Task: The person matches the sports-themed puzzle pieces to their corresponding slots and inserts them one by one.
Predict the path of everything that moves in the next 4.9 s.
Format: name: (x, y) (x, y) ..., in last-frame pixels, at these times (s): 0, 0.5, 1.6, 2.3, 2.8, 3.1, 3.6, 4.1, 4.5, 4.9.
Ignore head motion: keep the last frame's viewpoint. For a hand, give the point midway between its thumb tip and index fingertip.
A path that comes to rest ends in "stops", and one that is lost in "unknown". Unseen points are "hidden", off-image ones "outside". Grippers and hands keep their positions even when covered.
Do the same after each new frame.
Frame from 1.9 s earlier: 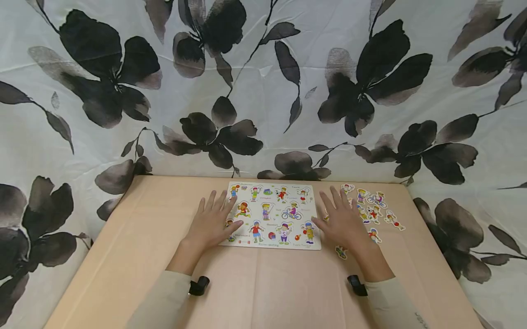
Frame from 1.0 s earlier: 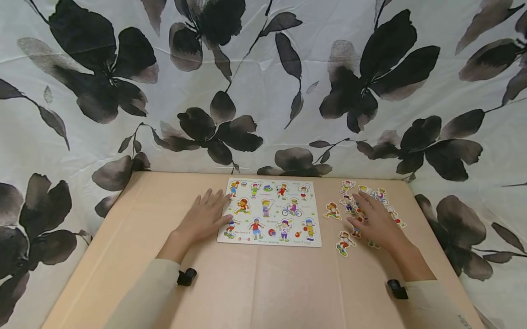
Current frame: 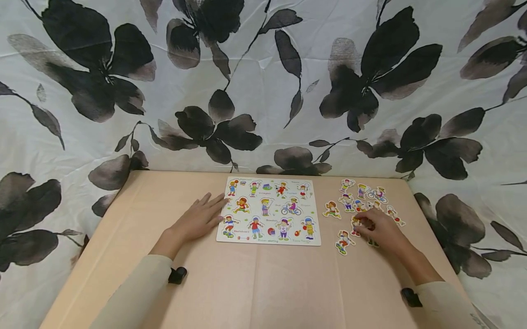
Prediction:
basketball player puzzle piece: (356, 226) (356, 225) (294, 199) (248, 190) (231, 188) stops
right hand: (356, 225) (354, 226) (291, 197) (244, 188) (231, 188) (230, 187) (231, 185) (252, 182) (275, 184) (309, 190)

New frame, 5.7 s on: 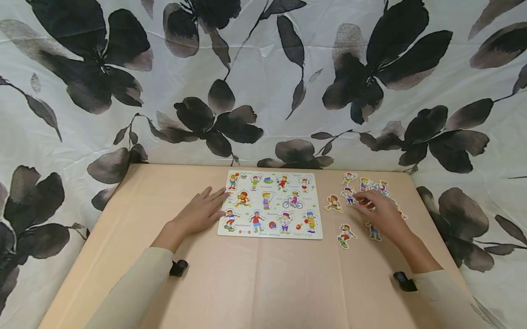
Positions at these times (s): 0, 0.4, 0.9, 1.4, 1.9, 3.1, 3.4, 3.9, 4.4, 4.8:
child in green puzzle piece: (348, 178) (348, 178) (348, 178) (348, 178) (348, 178) (325, 180) (307, 179) (278, 179) (260, 180) (256, 181)
right hand: (354, 203) (371, 211) (377, 210) (366, 195) (352, 180) (326, 178) (306, 177) (275, 178) (256, 181) (253, 182)

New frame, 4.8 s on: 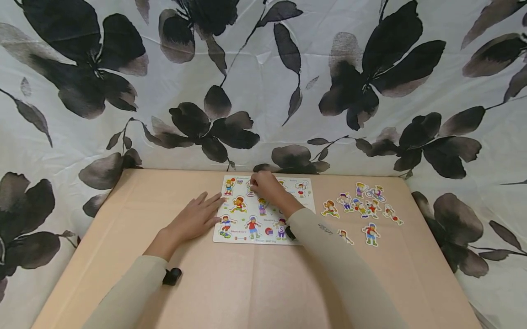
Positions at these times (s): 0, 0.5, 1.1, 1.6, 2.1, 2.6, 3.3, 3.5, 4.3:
soccer player puzzle piece: (372, 207) (372, 207) (372, 207) (372, 207) (372, 207) (372, 207) (373, 209) (372, 206) (333, 196)
right hand: (249, 187) (247, 188) (251, 188) (288, 184) (339, 190) (369, 204) (374, 209) (376, 207) (335, 192)

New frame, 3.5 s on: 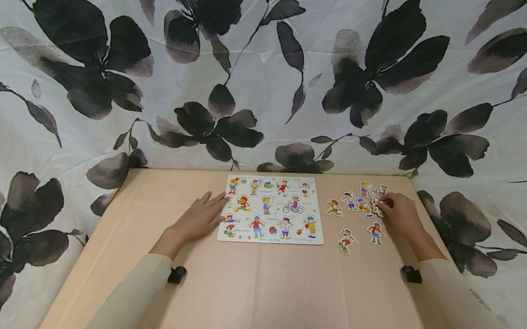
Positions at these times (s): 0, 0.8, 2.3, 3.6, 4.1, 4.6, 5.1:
soccer player puzzle piece: (376, 204) (337, 193) (282, 188) stops
right hand: (380, 205) (339, 190) (280, 188) (318, 180) (363, 195) (398, 205) (399, 215)

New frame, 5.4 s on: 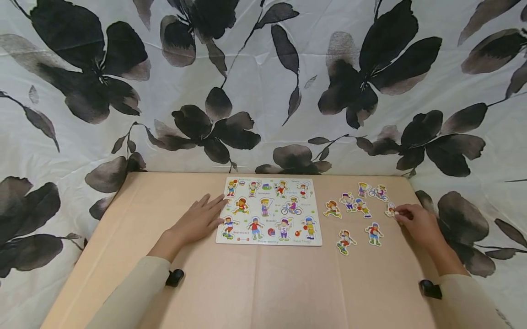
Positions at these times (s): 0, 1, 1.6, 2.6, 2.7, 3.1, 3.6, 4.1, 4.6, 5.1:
child with red ball puzzle piece: (393, 212) (351, 200) (316, 191) (304, 189) stops
right hand: (396, 214) (353, 202) (317, 191) (301, 190) (301, 190) (309, 186) (327, 192) (334, 207) (332, 209) (327, 202)

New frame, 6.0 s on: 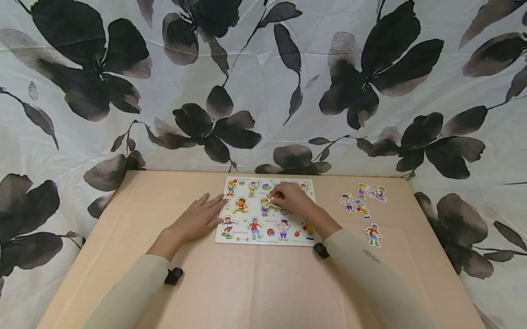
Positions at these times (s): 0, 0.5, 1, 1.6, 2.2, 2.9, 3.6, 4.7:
runner in orange puzzle piece: (269, 200) (243, 202) stops
right hand: (268, 199) (244, 200) (238, 206) (239, 204) (263, 197) (317, 193) (360, 188) (361, 187)

